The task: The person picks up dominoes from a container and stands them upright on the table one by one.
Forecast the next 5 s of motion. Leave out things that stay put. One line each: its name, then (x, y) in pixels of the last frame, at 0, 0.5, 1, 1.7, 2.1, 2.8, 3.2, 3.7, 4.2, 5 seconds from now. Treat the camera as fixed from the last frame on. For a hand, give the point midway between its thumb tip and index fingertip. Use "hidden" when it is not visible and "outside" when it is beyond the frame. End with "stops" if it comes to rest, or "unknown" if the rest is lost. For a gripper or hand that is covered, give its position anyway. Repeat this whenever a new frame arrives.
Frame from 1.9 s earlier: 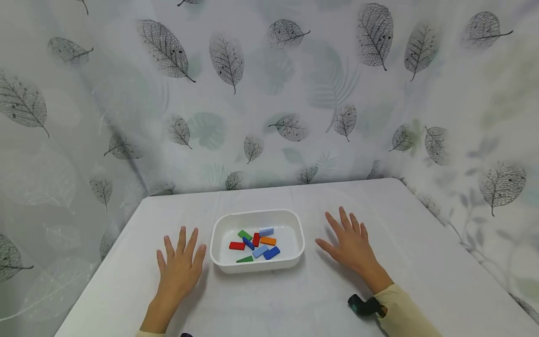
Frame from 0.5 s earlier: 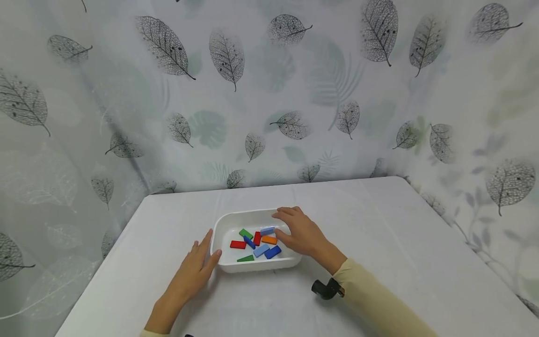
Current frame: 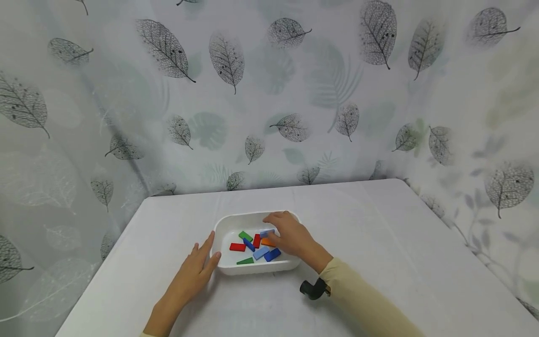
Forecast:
light blue domino: (266, 233) (266, 233) (262, 234) (263, 238) (264, 238) (264, 234) (265, 230) (273, 219) (290, 215) (314, 217)
right hand: (267, 229) (261, 234) (262, 236) (265, 241) (263, 238) (263, 236) (263, 233) (271, 223) (289, 217) (313, 218)

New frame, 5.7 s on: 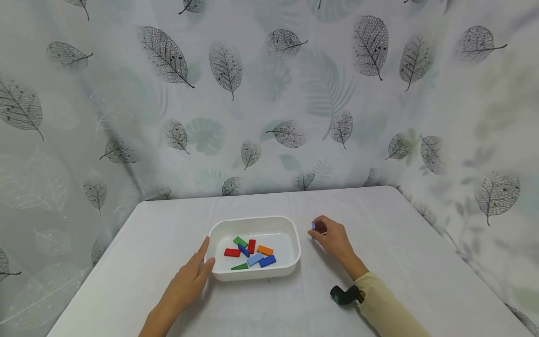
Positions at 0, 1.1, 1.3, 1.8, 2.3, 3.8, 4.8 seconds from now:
orange domino: (264, 250) (264, 250) (264, 250) (264, 250) (264, 250) (261, 246) (268, 231)
right hand: (313, 230) (311, 225) (306, 220) (279, 227) (265, 248) (259, 248) (267, 235)

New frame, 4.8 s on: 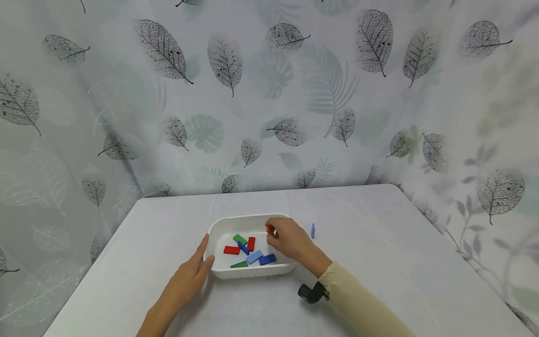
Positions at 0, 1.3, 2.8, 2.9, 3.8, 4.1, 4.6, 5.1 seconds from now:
orange domino: (269, 229) (305, 217) (323, 224) (323, 224) (322, 228) stops
right hand: (268, 234) (304, 219) (323, 225) (323, 226) (323, 231) (323, 230) (319, 219) (284, 229)

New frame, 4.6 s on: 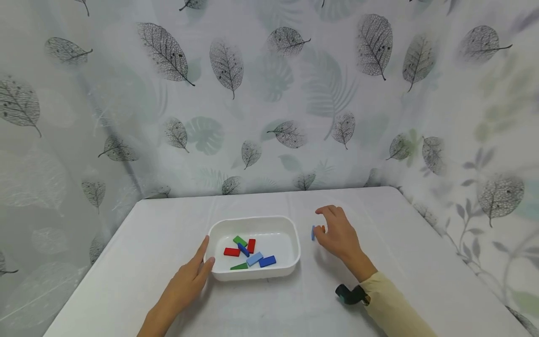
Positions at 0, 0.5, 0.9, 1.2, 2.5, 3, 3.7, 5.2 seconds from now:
dark blue domino: (268, 261) (268, 261) (268, 261) (268, 261) (264, 258) (266, 254) (266, 250) (275, 229)
right hand: (319, 221) (285, 231) (267, 245) (264, 252) (261, 260) (265, 259) (262, 255) (273, 231)

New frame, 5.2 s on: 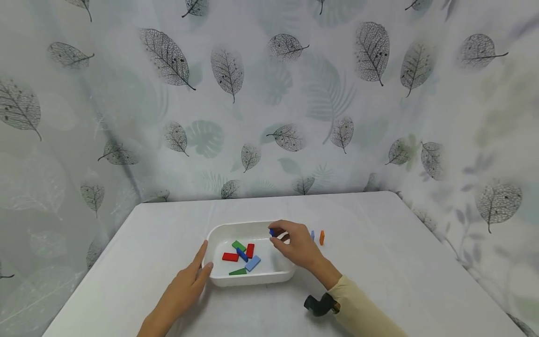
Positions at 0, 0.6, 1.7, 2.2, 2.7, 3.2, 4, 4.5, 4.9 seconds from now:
dark blue domino: (273, 232) (296, 227) (330, 226) (330, 232) (330, 234) stops
right hand: (271, 235) (295, 228) (330, 224) (331, 230) (332, 233) (333, 224) (276, 236) (256, 256) (250, 265)

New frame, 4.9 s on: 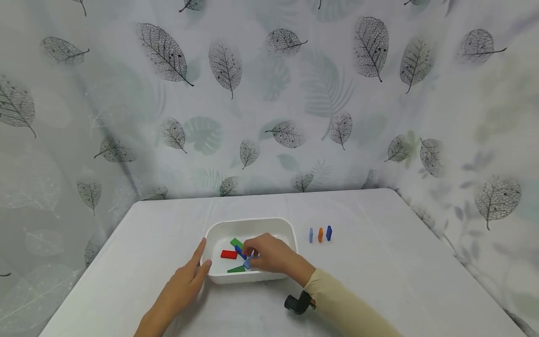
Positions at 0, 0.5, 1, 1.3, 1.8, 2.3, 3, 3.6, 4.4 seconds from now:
light blue domino: (249, 262) (248, 262) (251, 261) (252, 258) (255, 252) (254, 250) (264, 235) (282, 227) (313, 216)
right hand: (248, 261) (249, 263) (251, 266) (251, 262) (252, 259) (253, 255) (262, 238) (281, 229) (312, 217)

